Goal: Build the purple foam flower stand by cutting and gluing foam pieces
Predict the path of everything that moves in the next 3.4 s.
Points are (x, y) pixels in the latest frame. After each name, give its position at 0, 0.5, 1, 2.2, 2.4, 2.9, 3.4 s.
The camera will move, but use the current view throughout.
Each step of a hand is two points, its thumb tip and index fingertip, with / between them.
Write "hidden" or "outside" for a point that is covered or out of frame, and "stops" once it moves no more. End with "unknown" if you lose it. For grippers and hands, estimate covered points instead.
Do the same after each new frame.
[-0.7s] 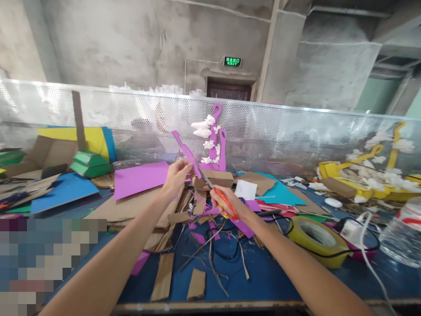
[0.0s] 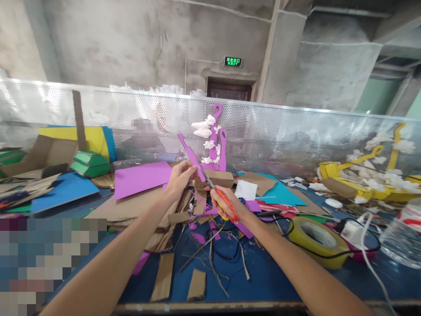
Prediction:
long purple foam strip: (191, 156) (195, 159) (201, 154) (193, 158) (194, 158) (197, 162) (198, 164)
left hand: (200, 167)/(195, 171) (202, 169)/(197, 172) (212, 179)/(209, 181) (198, 165)/(196, 172) (198, 166)/(195, 173) (202, 169)/(198, 175) (202, 169)/(198, 173)
right hand: (211, 190)/(205, 191) (212, 189)/(208, 194) (216, 188)/(214, 193) (210, 193)/(206, 192) (210, 191)/(207, 194) (212, 190)/(210, 198) unknown

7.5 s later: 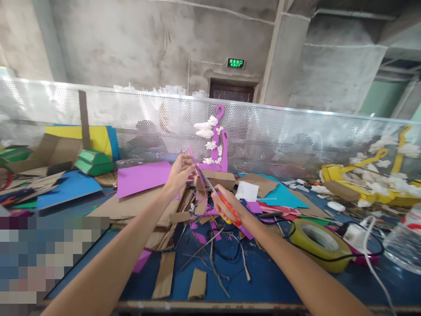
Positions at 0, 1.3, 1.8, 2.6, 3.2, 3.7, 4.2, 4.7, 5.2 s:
long purple foam strip: (199, 174) (198, 174) (205, 179) (210, 186) (208, 188) (210, 186) (209, 186) (208, 186) (210, 189)
left hand: (197, 166)/(194, 161) (193, 161)/(191, 164) (200, 166)/(197, 169) (206, 170)/(202, 174) (204, 168)/(199, 171) (202, 169)/(198, 171) (203, 169)/(198, 172) (202, 170)/(198, 173) (204, 171)/(199, 175)

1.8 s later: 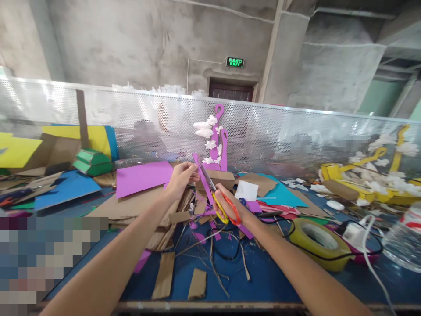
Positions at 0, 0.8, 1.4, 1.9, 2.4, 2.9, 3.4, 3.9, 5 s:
scissors with orange and yellow handles: (218, 195) (219, 196) (219, 196) (220, 197) (219, 196) (218, 197) (219, 197) hidden (253, 191)
long purple foam strip: (204, 179) (209, 186) (208, 187) (210, 186) (209, 186) (208, 186) (210, 189) (211, 192) (207, 190)
left hand: (200, 166)/(197, 169) (205, 170)/(201, 174) (203, 168)/(199, 171) (201, 169)/(197, 171) (202, 169)/(198, 171) (201, 170)/(197, 172) (204, 171)/(199, 175) (205, 173)/(201, 176) (200, 170)/(195, 171)

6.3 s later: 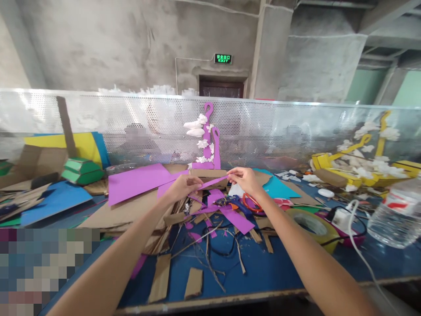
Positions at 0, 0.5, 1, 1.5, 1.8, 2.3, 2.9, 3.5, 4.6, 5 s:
long purple foam strip: (213, 183) (213, 174) (211, 175) (210, 177) (211, 176) (210, 177) (211, 181) (209, 188) stops
cardboard base with purple hook-shaped upright: (210, 177) (210, 177) (210, 177) (210, 177) (212, 182) (211, 183) (211, 188) stops
left hand: (203, 187)/(203, 187) (193, 181)/(192, 171) (194, 180)/(193, 176) (194, 177)/(193, 167) (194, 176)/(193, 167) (189, 176)/(191, 174) (193, 179)/(191, 180) (194, 181)/(190, 180) (193, 194)/(193, 185) (193, 194)/(192, 190)
right hand: (228, 175)/(227, 175) (233, 173)/(235, 173) (233, 174)/(234, 176) (229, 176)/(229, 177) (229, 175)/(229, 177) (232, 176)/(232, 177) (230, 178)/(232, 179) (228, 183)/(232, 184) stops

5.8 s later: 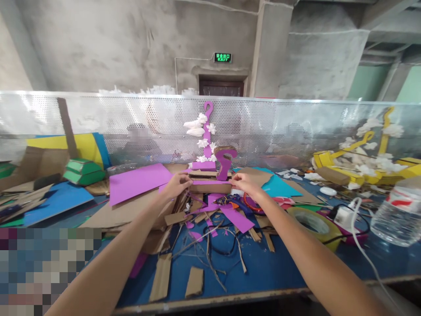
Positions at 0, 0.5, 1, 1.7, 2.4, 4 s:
long purple foam strip: (210, 183) (210, 181) (210, 181) (211, 182) (211, 182) (207, 172)
left hand: (194, 182)/(190, 187) (192, 179)/(190, 184) (191, 183)/(188, 180) (194, 185)/(193, 180) (192, 184)/(192, 180) (189, 169)/(186, 173)

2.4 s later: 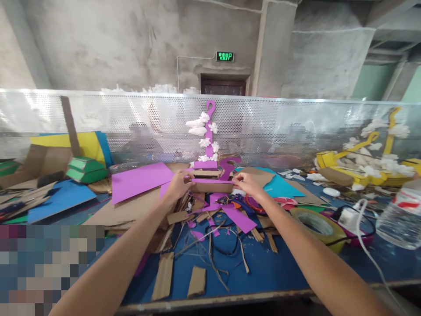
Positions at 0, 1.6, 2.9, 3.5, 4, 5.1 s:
scissors with orange and yellow handles: (252, 204) (252, 204) (252, 204) (252, 204) (255, 197) (246, 169)
long purple foam strip: (212, 181) (209, 172) (225, 178) (202, 171) (203, 170) (199, 182)
cardboard base with purple hook-shaped upright: (212, 187) (211, 182) (211, 177) (214, 180) stops
left hand: (194, 183)/(194, 179) (190, 168)/(188, 172) (214, 192)/(218, 190) (206, 179)/(202, 180) (207, 178)/(201, 177) (190, 171)/(184, 159)
right hand: (231, 180)/(235, 181) (231, 174)/(235, 175) (221, 180)/(221, 171) (235, 177)/(234, 173) (257, 203)/(254, 196) (238, 171)/(242, 167)

